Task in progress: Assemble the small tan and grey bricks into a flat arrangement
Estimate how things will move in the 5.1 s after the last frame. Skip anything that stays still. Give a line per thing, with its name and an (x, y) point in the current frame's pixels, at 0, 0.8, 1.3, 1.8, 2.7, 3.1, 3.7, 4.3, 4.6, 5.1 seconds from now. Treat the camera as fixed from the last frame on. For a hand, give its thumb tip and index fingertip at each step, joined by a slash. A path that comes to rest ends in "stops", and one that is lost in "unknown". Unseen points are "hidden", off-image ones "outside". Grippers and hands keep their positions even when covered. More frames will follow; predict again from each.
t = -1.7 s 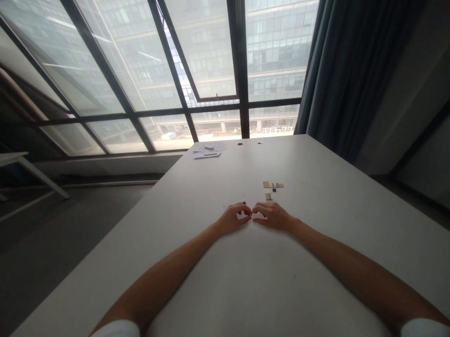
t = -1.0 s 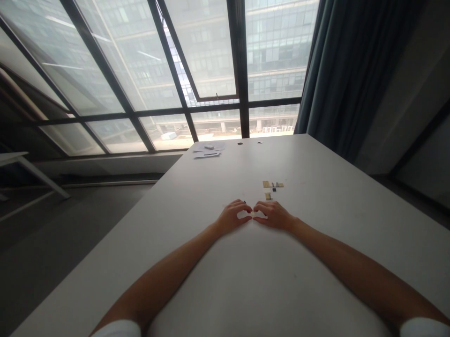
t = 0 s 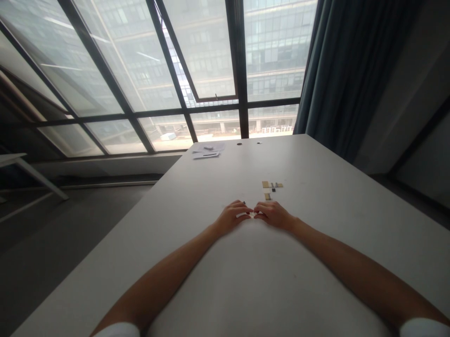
small pale tan brick: (252, 215) (251, 213) (251, 212) (251, 212) (251, 212) (258, 197) (284, 187) (281, 191) stops
left hand: (251, 217)/(255, 212) (252, 216)/(249, 214) (250, 215)/(250, 212) (249, 214)/(250, 212) (249, 214)/(250, 211) (247, 210)/(248, 205) (242, 205)/(245, 205) stops
right hand: (254, 216)/(255, 215) (253, 215)/(255, 214) (253, 215)/(253, 211) (253, 215)/(254, 211) (254, 214)/(253, 210) (262, 199)/(261, 196) (285, 184)/(287, 183) (282, 191)/(282, 189) stops

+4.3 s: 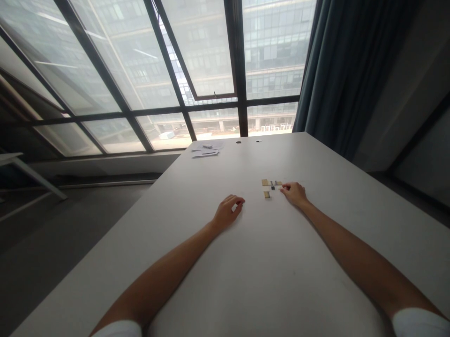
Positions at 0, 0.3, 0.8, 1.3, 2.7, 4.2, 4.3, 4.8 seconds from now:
small grey brick: hidden hidden hidden hidden (239, 206) (240, 208) (244, 209) (250, 212)
left hand: (242, 204)/(245, 203) (242, 204)/(245, 203) (242, 204)/(245, 203) (241, 203)/(244, 203) (234, 199)/(239, 198) (238, 209)/(239, 210) (239, 210)/(241, 210) (248, 213)/(248, 213)
right hand: (281, 189)/(282, 187) (282, 189)/(283, 187) (283, 189)/(283, 188) (283, 188)/(283, 189) (264, 199)/(257, 199) (261, 214)/(254, 217) (260, 214)/(254, 217) (253, 213)/(252, 213)

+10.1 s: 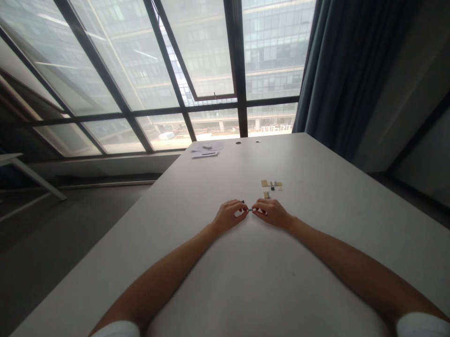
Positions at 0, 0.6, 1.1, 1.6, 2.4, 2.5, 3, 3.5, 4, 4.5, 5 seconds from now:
small grey brick: (250, 209) (250, 210) (250, 210) (250, 210) (264, 194) (270, 190) (274, 193) stops
left hand: (247, 211)/(248, 211) (247, 211)/(248, 211) (248, 211)/(249, 211) (248, 211)/(249, 211) (244, 208)/(248, 204) (244, 208)/(248, 204) (243, 208)/(248, 203) (244, 209)/(248, 201) (243, 210)/(248, 201) (243, 211)/(249, 203) (244, 211)/(250, 205)
right hand: (254, 211)/(252, 211) (254, 212)/(252, 212) (253, 213)/(252, 214) (253, 214)/(250, 211) (266, 196)/(265, 194) (271, 192)/(271, 189) (276, 194)/(276, 192) stops

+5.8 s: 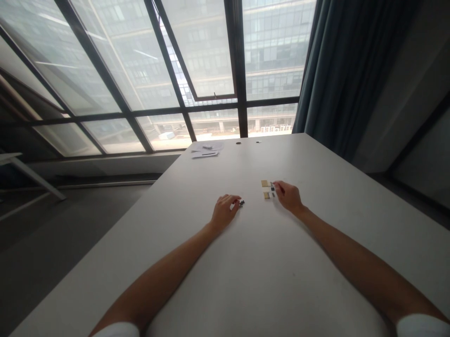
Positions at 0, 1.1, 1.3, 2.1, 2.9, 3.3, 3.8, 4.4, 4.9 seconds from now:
small grey brick: (238, 203) (246, 207) (250, 212) stops
left hand: (238, 201)/(241, 200) (244, 208)/(243, 209) (248, 212)/(247, 213) stops
right hand: (276, 185)/(273, 185) (257, 212)/(254, 212) (255, 214)/(252, 213) (255, 214)/(253, 216) (255, 214)/(253, 214) (255, 215)/(253, 215) (254, 216)/(253, 218) (253, 217)/(251, 214) (253, 217)/(250, 215)

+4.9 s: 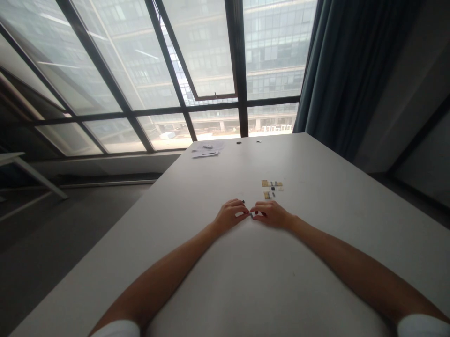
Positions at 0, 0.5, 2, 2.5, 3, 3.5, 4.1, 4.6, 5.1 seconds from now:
small grey brick: (251, 214) (252, 214) (251, 214) (252, 213) (276, 183) (278, 193) stops
right hand: (253, 217)/(250, 214) (253, 217)/(253, 214) (253, 217)/(252, 213) (254, 215)/(253, 212) (276, 184)/(276, 182) (279, 195)/(278, 192) (278, 195)/(278, 195) stops

